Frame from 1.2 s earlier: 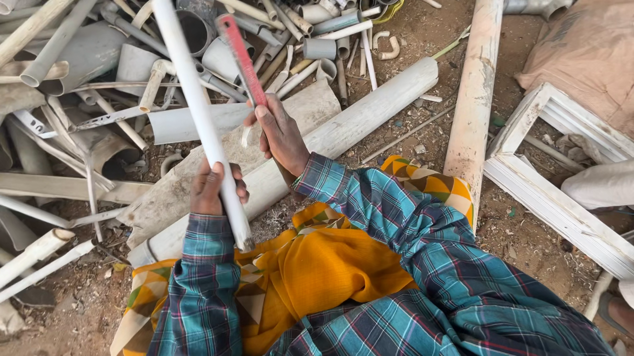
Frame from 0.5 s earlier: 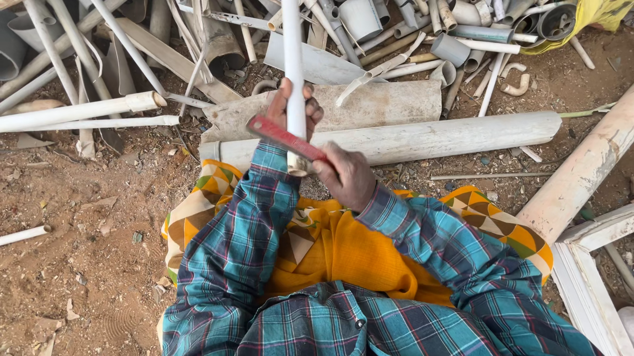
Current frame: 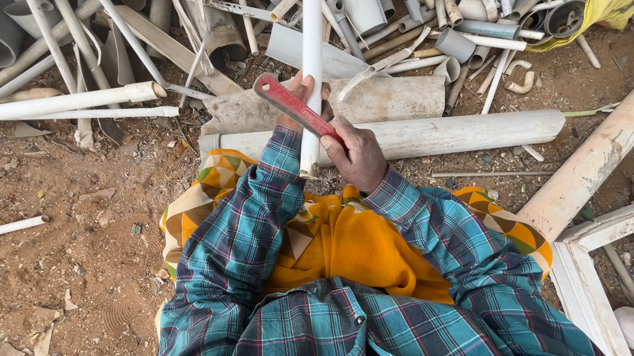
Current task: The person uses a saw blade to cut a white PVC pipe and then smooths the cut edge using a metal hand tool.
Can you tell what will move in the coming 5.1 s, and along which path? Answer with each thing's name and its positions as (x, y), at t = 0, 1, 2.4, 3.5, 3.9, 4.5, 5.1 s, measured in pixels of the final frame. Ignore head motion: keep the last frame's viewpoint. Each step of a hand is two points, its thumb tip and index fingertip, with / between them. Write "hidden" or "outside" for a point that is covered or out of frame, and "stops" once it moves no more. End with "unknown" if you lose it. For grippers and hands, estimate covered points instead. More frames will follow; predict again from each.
white PVC pipe: (312, 84) (291, 76) (288, 81) (307, 87) (303, 82) (307, 80) (286, 73)
red-handled flat metal tool: (299, 110) (291, 134) (294, 144) (305, 110) (289, 148) (292, 122) (285, 165)
left hand: (305, 75)/(314, 68) (285, 65)/(284, 42) (276, 70)/(298, 42) (298, 77)/(317, 82) (304, 74)/(312, 64) (315, 78)/(301, 54) (279, 63)/(291, 45)
right hand: (324, 141)/(326, 142) (316, 153)/(322, 154) (322, 159)/(324, 160) (328, 140)/(331, 143) (321, 156)/(327, 157) (323, 145)/(327, 141) (311, 170)/(323, 170)

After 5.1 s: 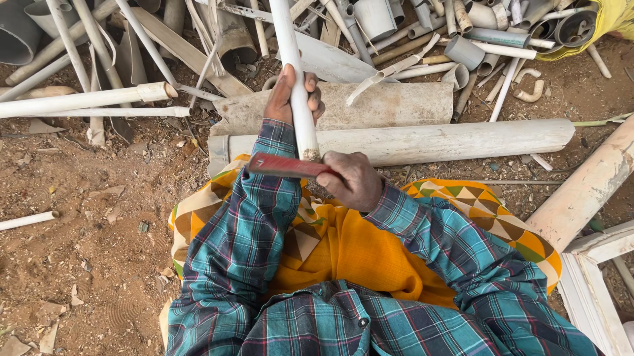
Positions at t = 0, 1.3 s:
white PVC pipe: (294, 77) (319, 74)
red-handled flat metal tool: (291, 167) (319, 108)
left hand: (287, 67)/(300, 50) (319, 79)/(333, 60)
right hand: (317, 172)/(328, 173) (343, 138)/(349, 145)

